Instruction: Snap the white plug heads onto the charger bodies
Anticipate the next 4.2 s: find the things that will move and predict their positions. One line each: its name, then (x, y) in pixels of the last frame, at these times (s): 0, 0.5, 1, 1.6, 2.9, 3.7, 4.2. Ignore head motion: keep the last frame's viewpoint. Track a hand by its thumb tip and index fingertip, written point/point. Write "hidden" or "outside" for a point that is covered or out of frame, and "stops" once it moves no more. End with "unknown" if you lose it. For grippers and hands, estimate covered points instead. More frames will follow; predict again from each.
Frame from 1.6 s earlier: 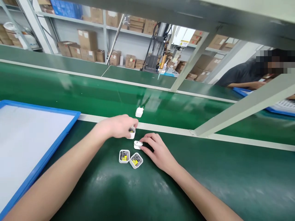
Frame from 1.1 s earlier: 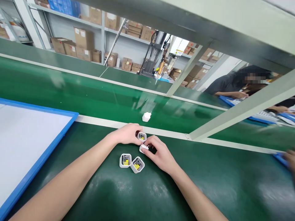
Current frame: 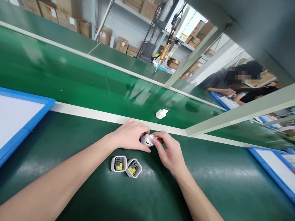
white charger body: (146, 141) (146, 141) (145, 141) (146, 141) (193, 121) stops
white two-pin plug head: (150, 139) (149, 140) (149, 139) (149, 139) (196, 120) stops
white charger body: (134, 168) (134, 168) (134, 168) (134, 168) (134, 168) (134, 168) (149, 130)
white charger body: hidden hidden hidden outside hidden (149, 120) (173, 138)
left hand: (150, 151)/(143, 139) (151, 149)/(142, 140) (150, 149)/(142, 140) (151, 149)/(142, 140) (58, 77)/(56, 74) (148, 118)/(148, 109) (155, 140)/(157, 123)
right hand: (153, 138)/(152, 138) (153, 138)/(151, 140) (153, 138)/(152, 143) (154, 140)/(152, 133) (148, 152)/(147, 135) (160, 142)/(167, 127) (169, 139)/(171, 127)

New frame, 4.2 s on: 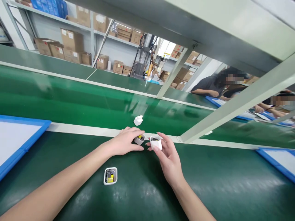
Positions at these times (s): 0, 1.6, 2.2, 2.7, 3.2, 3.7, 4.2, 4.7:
white charger body: (140, 139) (128, 161) stops
white charger body: (156, 142) (129, 170) (140, 169) (143, 161) (143, 160) (143, 163) stops
white two-pin plug head: hidden (55, 136) (145, 159) (147, 153) (146, 158) (146, 159) stops
left hand: (144, 148)/(146, 132) (54, 148)/(61, 139) (142, 176)/(137, 165) (148, 173)/(140, 159) (148, 169)/(138, 159) (145, 170)/(139, 161) (144, 169)/(139, 161) (143, 168)/(139, 162)
right hand: (155, 145)/(157, 133) (136, 164)/(137, 146) (147, 160)/(143, 155) (146, 153)/(147, 156) (147, 156)/(147, 159) (149, 159)/(149, 164) stops

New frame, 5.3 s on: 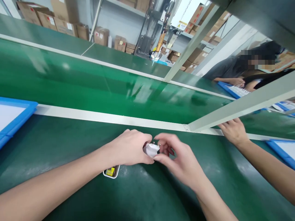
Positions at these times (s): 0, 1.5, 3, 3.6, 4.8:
white charger body: (148, 150) (164, 148) (154, 152) (150, 153) (147, 150)
white two-pin plug head: (153, 150) (159, 135) (160, 148) (153, 150) (152, 150)
left hand: (153, 161)/(146, 152) (167, 158)/(153, 147) (151, 160)/(145, 151) (151, 160)/(145, 152) (149, 159)/(145, 150)
right hand: (155, 150)/(156, 141) (171, 152)/(171, 130) (155, 150)/(159, 149) (151, 151)/(154, 154) (151, 150)/(151, 154)

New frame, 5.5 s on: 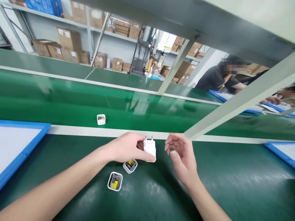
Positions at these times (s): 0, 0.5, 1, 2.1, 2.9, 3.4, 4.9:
white charger body: (130, 166) (130, 166) (130, 166) (130, 166) (130, 166) (130, 166) (141, 169)
white charger body: (150, 151) (92, 116) (96, 125) stops
white two-pin plug head: (149, 142) (92, 109) (103, 110) stops
white charger body: (101, 120) (101, 120) (123, 124) (116, 164) (116, 164) (116, 164) hidden
left hand: (157, 162)/(149, 155) (97, 117)/(90, 114) (121, 125)/(127, 122) outside (142, 145)/(142, 145) (147, 144)/(153, 141) (136, 174)/(133, 168)
right hand: (170, 149)/(170, 136) (152, 151)/(151, 142) (153, 150)/(152, 141) unknown

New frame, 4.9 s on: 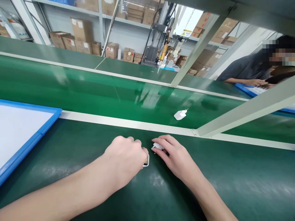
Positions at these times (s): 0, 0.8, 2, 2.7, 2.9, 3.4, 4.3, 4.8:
white charger body: (146, 160) (144, 162) (143, 162) (142, 163) (142, 162) (143, 145) (164, 119) (164, 119)
white two-pin plug head: (158, 147) (148, 156) (146, 157) (145, 157) (145, 157) (142, 137) (167, 116) (167, 116)
white two-pin plug head: hidden hidden hidden hidden hidden hidden (144, 151) (152, 146)
left hand: (140, 165)/(137, 159) (142, 167)/(136, 160) (139, 161)/(136, 160) (139, 161)/(135, 160) (138, 161)/(134, 160) (143, 146)/(133, 145) (163, 128)/(154, 140) (144, 131)/(139, 130)
right hand: (156, 147)/(151, 142) (147, 155)/(146, 155) (147, 156)/(145, 157) (143, 158)/(143, 159) (143, 159)/(143, 160) (161, 163)/(169, 136) (143, 169)/(149, 144) (152, 152)/(154, 150)

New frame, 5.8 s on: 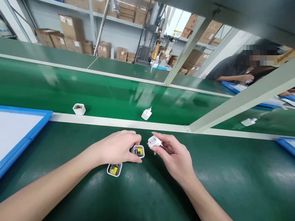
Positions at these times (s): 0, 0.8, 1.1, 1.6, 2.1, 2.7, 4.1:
white charger body: (139, 151) (136, 149) (136, 150) (137, 152) (138, 154) (122, 119) (121, 110)
white two-pin plug head: (154, 142) (141, 150) (140, 150) (141, 152) (141, 152) (125, 116) (123, 107)
left hand: (143, 159)/(133, 150) (141, 159)/(133, 150) (140, 159)/(133, 150) (137, 157)/(133, 150) (136, 155)/(133, 150) (124, 124)/(120, 121) (151, 170)/(151, 144)
right hand: (152, 144)/(152, 135) (144, 150)/(141, 148) (144, 150)/(140, 148) (148, 151)/(141, 153) (147, 150)/(142, 157) (149, 142)/(153, 130) (148, 151)/(142, 138)

